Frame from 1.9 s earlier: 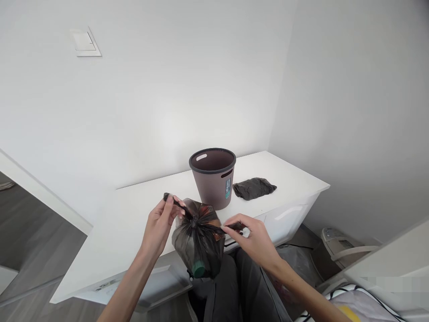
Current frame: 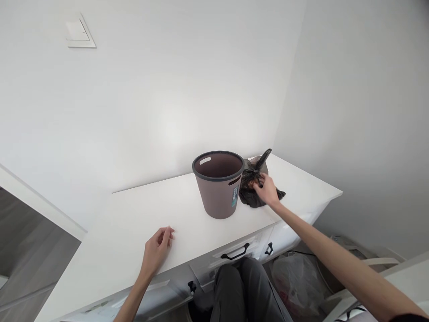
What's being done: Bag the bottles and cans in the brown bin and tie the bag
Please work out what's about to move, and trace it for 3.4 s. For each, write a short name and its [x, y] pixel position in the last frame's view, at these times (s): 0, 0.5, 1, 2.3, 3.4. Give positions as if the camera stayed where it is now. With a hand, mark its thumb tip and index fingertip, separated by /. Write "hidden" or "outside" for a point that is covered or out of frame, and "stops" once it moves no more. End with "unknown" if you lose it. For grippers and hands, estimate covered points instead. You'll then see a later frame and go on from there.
empty black trash bag: [258, 197] [266, 205] [270, 229] hidden hidden
left hand: [172, 227]/[174, 235] [173, 229]/[175, 236] [171, 230]/[174, 234] [234, 242]/[234, 245] unknown
right hand: [253, 180]/[256, 174] [251, 220]/[254, 208] [256, 236]/[251, 222] [281, 230]/[258, 229] [298, 215]/[287, 232]

